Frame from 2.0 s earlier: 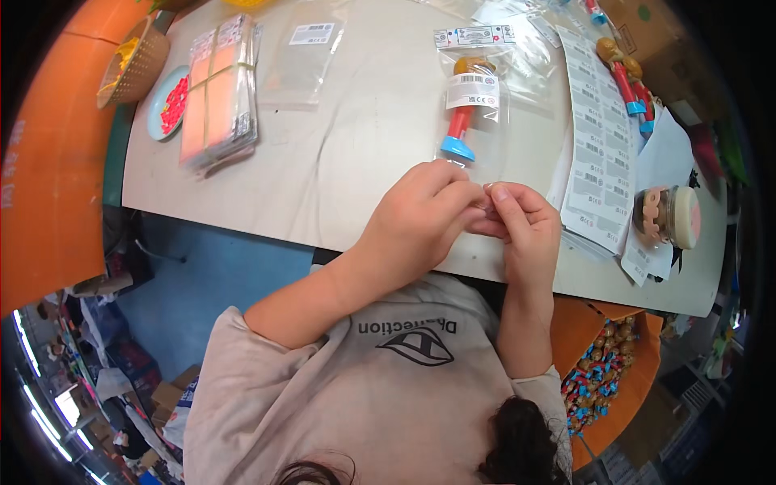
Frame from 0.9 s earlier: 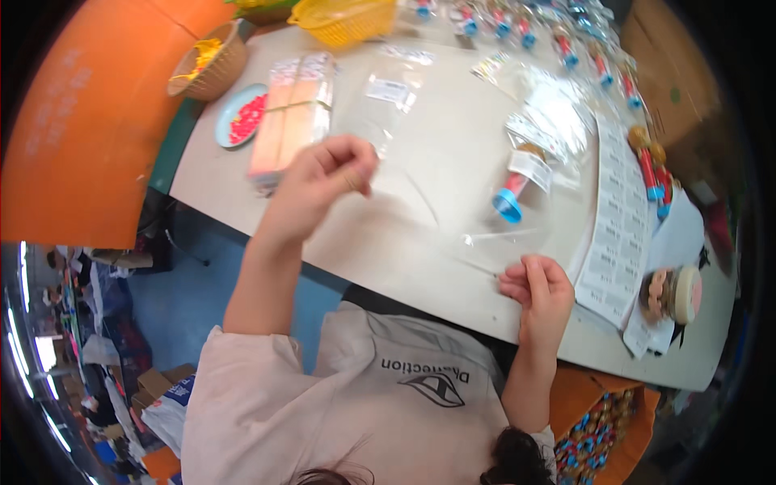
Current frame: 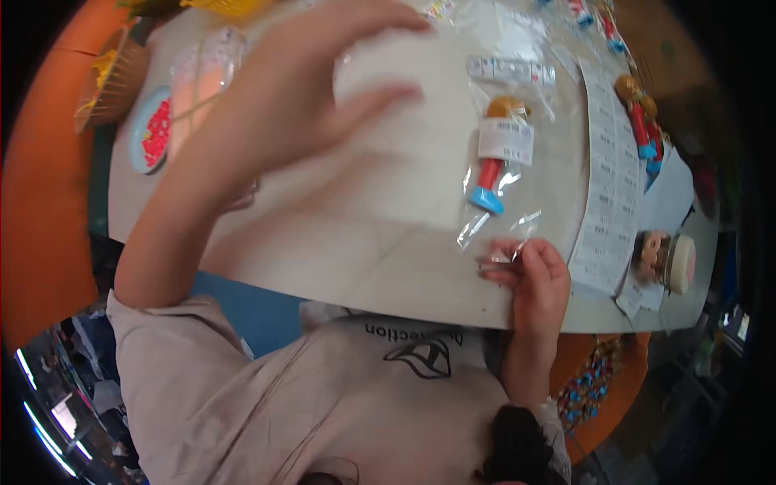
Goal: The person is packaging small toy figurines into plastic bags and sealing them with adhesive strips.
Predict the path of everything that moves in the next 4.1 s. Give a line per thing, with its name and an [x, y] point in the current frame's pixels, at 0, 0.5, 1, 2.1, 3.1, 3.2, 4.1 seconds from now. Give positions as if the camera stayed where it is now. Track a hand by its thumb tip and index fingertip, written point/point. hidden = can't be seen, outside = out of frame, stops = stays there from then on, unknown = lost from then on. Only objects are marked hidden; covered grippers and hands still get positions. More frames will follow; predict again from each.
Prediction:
toy figurine in clear plastic bag: [500, 158] [499, 171] [501, 178] [496, 194] [515, 209] [514, 209] [525, 204]
left hand: [389, 94]/[404, 25] [453, 253]/[472, 241] [476, 254]/[478, 251] [466, 273]/[474, 266] [468, 289]/[493, 258] [468, 291]/[493, 257] [489, 282]/[499, 268]
right hand: [528, 248]/[512, 250] [535, 263]/[520, 257] [520, 250]/[525, 234] [521, 265]/[517, 242] [529, 292]/[525, 272] [532, 291]/[528, 270] [562, 281]/[542, 263]

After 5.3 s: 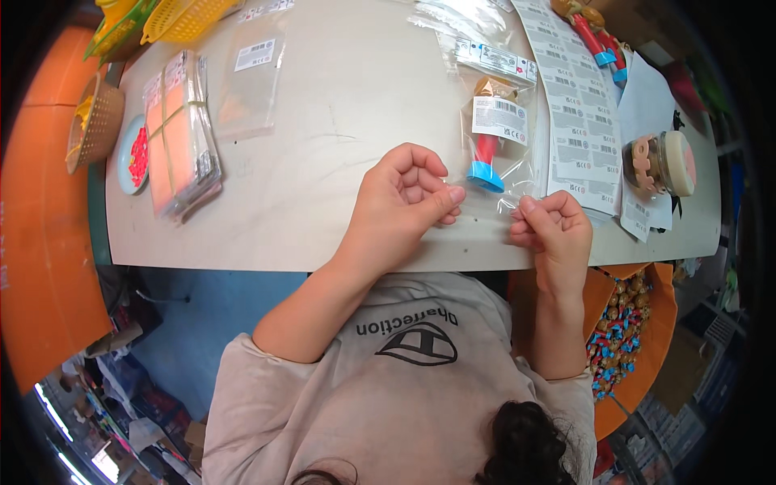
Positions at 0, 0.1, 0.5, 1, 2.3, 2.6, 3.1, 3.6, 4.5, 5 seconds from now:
toy figurine in clear plastic bag: [493, 131] [493, 132] [498, 137] [512, 151] [440, 121] [440, 128] [445, 129] [451, 131] [439, 128] [457, 115]
left hand: [460, 191]/[442, 177] [460, 194]/[444, 170] [470, 179]/[459, 153] [448, 162]/[438, 137] [429, 150]/[397, 91] [424, 149]/[409, 96] [433, 152]/[422, 96] [437, 144]/[434, 81] [369, 86]/[431, 84] [434, 113]/[444, 87]
right hand: [529, 201]/[530, 202] [528, 203]/[531, 197] [523, 198]/[516, 180] [525, 202]/[529, 193] [471, 200]/[499, 169] [474, 200]/[503, 166] [478, 211]/[497, 170] [487, 215]/[498, 170] [495, 194]/[526, 178] [478, 198]/[501, 181]

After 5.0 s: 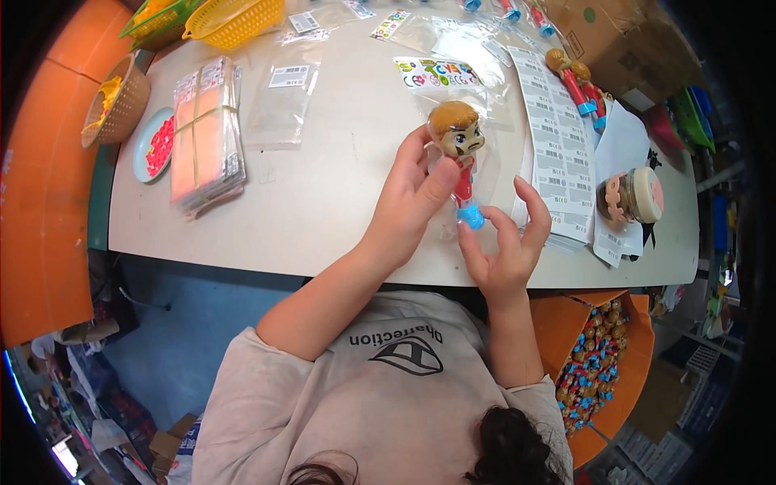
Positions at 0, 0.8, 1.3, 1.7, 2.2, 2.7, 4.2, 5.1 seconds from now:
toy figurine in clear plastic bag: [458, 152] [425, 156] [417, 167] [423, 175] [391, 193] [400, 190] [414, 201] [410, 197]
left hand: [444, 147]/[450, 128] [422, 155]/[438, 135] [412, 150]/[404, 120] [415, 155]/[414, 141] [413, 245]/[363, 198] [393, 259]/[356, 200] [406, 158]/[412, 140] [394, 154]/[396, 131]
right hand: [469, 224]/[489, 209] [464, 235]/[458, 220] [486, 228]/[504, 212] [485, 212]/[473, 205] [455, 229]/[443, 222] [455, 234]/[443, 235] [461, 256]/[457, 241] [448, 249]/[444, 217]

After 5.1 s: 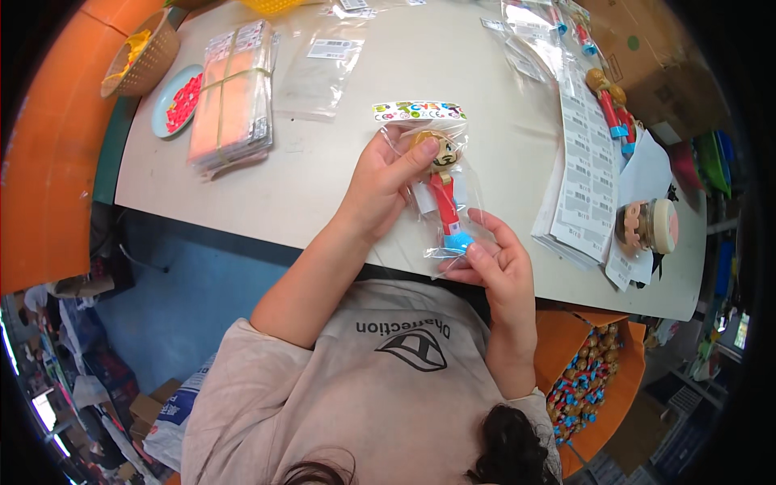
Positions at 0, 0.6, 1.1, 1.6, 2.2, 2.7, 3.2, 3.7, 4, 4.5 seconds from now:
toy figurine in clear plastic bag: [440, 188] [442, 172] [433, 175] [437, 173] [430, 172] [434, 181] outside outside outside outside
left hand: [434, 142]/[435, 120] [449, 163]/[454, 138] [450, 170]/[451, 152] [454, 171]/[453, 152] [424, 143]/[447, 144] [450, 187]/[439, 152] [404, 28]/[383, 16] outside outside [601, 176]/[605, 158]
right hand: [471, 246]/[468, 214] [457, 242]/[461, 210] [466, 245]/[456, 237] [469, 246]/[462, 224] [477, 241]/[463, 230] [473, 239]/[464, 232] [499, 237]/[491, 228] [491, 253]/[485, 246] [480, 247]/[477, 242] [475, 247]/[474, 240]

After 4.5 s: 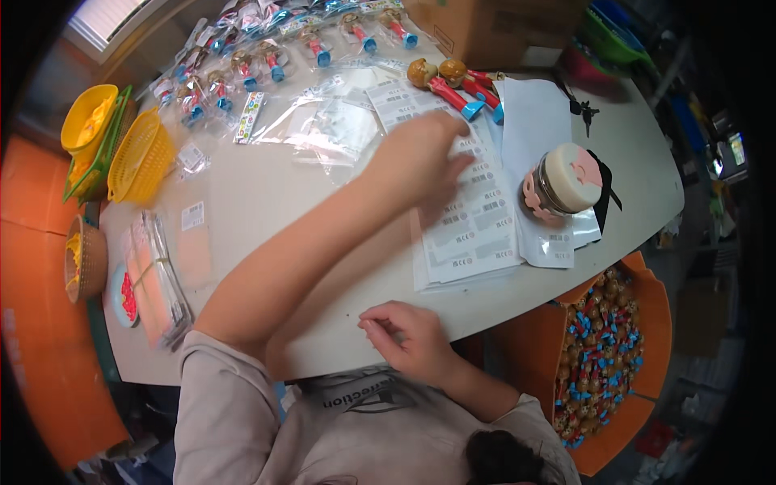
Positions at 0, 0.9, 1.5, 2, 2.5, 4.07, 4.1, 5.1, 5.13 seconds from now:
clear plastic bag with barcode label: [339, 143] [339, 143] [339, 143] [339, 143] [318, 151] [302, 199] [296, 201] [290, 204] [289, 204]
red toy figurine with brown head and blue base: [445, 91] [445, 91] [445, 91] [445, 91] [445, 91] [445, 91] [445, 91] [377, 228] [385, 227]
left hand: [469, 176]/[465, 152] [276, 235]/[264, 218] [365, 263]/[365, 244] [315, 225]/[312, 212] [298, 205]/[295, 194] [327, 243]/[330, 219] [324, 243]/[328, 220] [328, 229]/[324, 228] [327, 228]/[323, 226]
right hand: [371, 326]/[367, 320] [402, 307]/[395, 300] [448, 245]/[469, 218] [394, 118]/[412, 97] [336, 169]/[336, 167] [340, 214]/[345, 212] [338, 219]/[344, 213] [408, 227]/[402, 223] [413, 229]/[409, 223]

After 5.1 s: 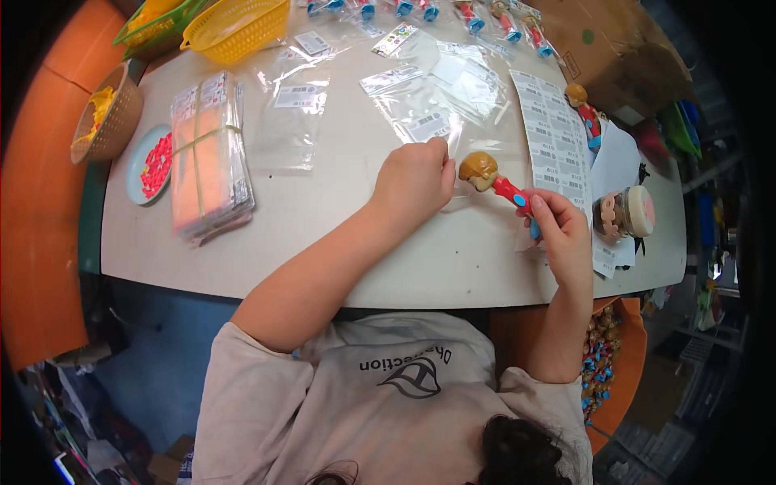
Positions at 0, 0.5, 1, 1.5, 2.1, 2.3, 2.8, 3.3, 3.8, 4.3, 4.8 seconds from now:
clear plastic bag with barcode label: [424, 130] [413, 134] [420, 135] [442, 135] [435, 137] [447, 136] [429, 140] [437, 140] stops
red toy figurine with brown head and blue base: [503, 188] [487, 195] [486, 185] [483, 173] [435, 142] [442, 133] [427, 134] [442, 139] [449, 141] stops
left hand: [446, 168]/[440, 165] [455, 170]/[444, 168] [469, 176]/[456, 177] [481, 193]/[473, 187] [484, 203]/[480, 194] [488, 204]/[484, 194] [476, 209]/[473, 191] [473, 212]/[470, 202] [478, 215]/[481, 205] [476, 208]/[482, 204] [480, 214]/[484, 205]
right hand: [533, 199]/[522, 194] [506, 216]/[510, 203] [501, 207]/[503, 197] [488, 214]/[495, 191] [488, 200]/[498, 172] [486, 191]/[494, 158] [484, 196]/[480, 182] [483, 194]/[470, 184] [500, 202]/[478, 177] [509, 202]/[477, 174] [495, 197]/[469, 178]

